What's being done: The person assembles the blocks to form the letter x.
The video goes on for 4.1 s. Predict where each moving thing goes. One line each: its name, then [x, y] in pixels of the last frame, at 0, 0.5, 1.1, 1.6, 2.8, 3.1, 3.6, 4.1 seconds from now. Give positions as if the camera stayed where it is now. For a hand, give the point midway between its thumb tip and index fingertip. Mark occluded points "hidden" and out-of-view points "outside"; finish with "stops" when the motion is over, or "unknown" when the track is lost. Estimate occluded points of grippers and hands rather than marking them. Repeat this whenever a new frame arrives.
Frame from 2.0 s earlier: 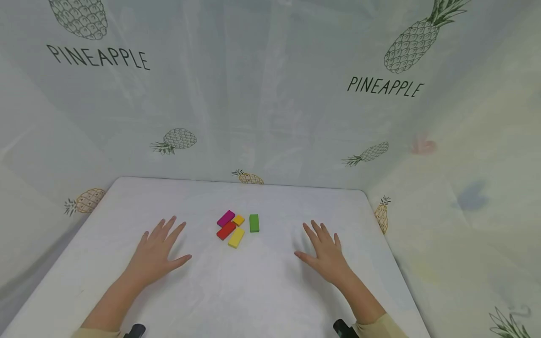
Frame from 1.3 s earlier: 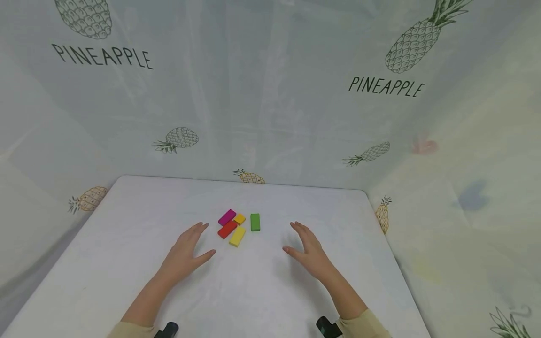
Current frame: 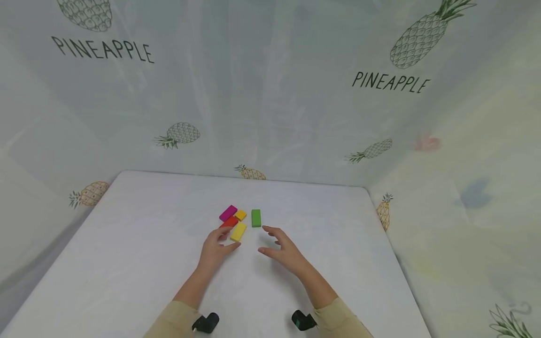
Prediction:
long yellow block: [238, 232] [238, 232] [239, 232] [239, 232] [221, 245] [218, 250] [219, 254] [220, 256]
left hand: [235, 239] [237, 240] [236, 241] [236, 241] [214, 253] [210, 258] [211, 263] [213, 267]
right hand: [260, 240] [256, 242] [253, 240] [252, 240] [240, 242] [235, 244] stops

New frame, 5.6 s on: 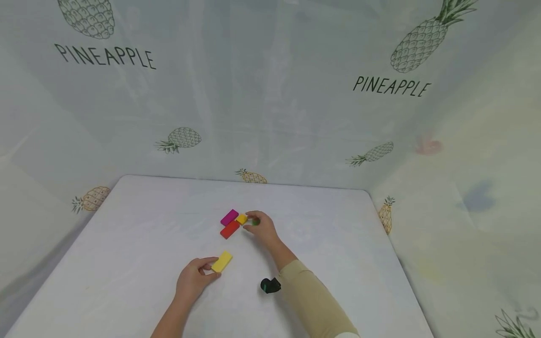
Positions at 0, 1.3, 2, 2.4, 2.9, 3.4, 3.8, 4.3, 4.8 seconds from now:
small orange-yellow square block: [242, 219] [242, 218] [241, 218] [243, 217] [245, 217] [243, 226] [240, 235] [237, 243] [235, 247]
right hand: [244, 222] [243, 222] [243, 223] [244, 221] [245, 222] [243, 230] [240, 239] [236, 247] [235, 251]

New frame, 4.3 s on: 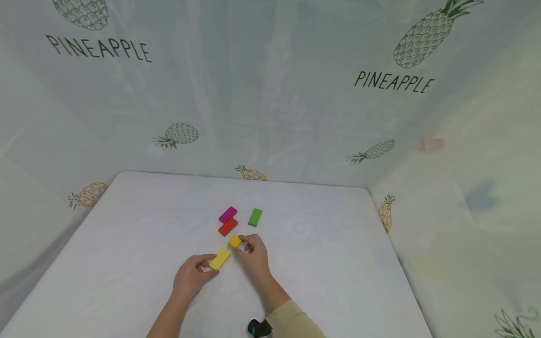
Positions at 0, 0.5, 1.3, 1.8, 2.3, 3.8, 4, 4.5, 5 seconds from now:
right hand: [234, 245] [233, 249] [233, 249] [233, 248] [233, 248] [232, 247] [233, 247] [242, 229] [249, 216]

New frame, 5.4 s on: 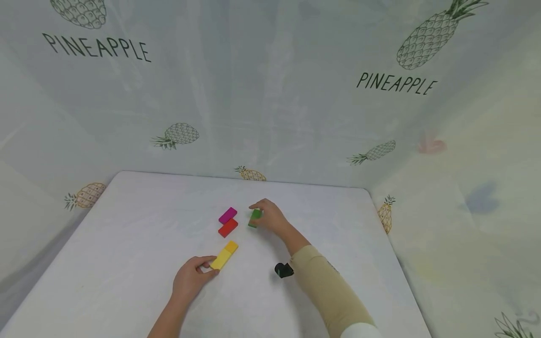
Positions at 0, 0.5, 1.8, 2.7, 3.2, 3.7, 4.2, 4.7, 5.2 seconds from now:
green block: [255, 218] [255, 219] [253, 219] [245, 228] [242, 232] stops
right hand: [250, 217] [252, 222] [249, 223] [241, 233] [237, 238] [235, 241] stops

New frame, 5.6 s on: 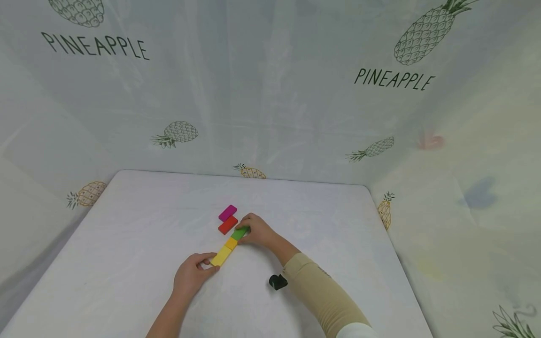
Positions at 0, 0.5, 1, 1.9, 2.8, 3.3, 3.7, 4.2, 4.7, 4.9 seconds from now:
red block: [228, 225] [228, 225] [228, 225] [228, 225] [225, 227] [226, 226] [229, 222] [231, 227] [234, 233] [237, 235]
right hand: [235, 240] [236, 239] [235, 240] [225, 231] [222, 233] [223, 232] [225, 228] [225, 232] [229, 238] [230, 240]

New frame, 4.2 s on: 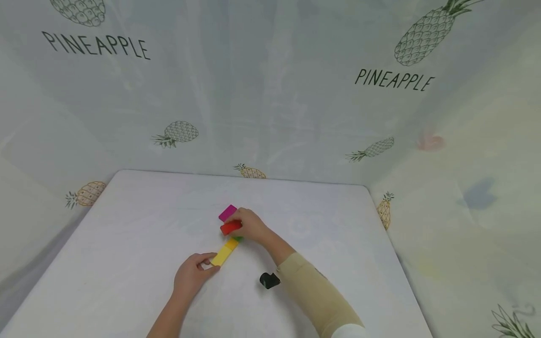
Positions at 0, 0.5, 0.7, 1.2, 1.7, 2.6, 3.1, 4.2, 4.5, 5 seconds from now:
red block: [231, 227] [234, 233] [237, 235] [240, 241] [243, 244] [244, 249] stops
right hand: [226, 232] [229, 238] [230, 240] [233, 245] [235, 247] [238, 251] stops

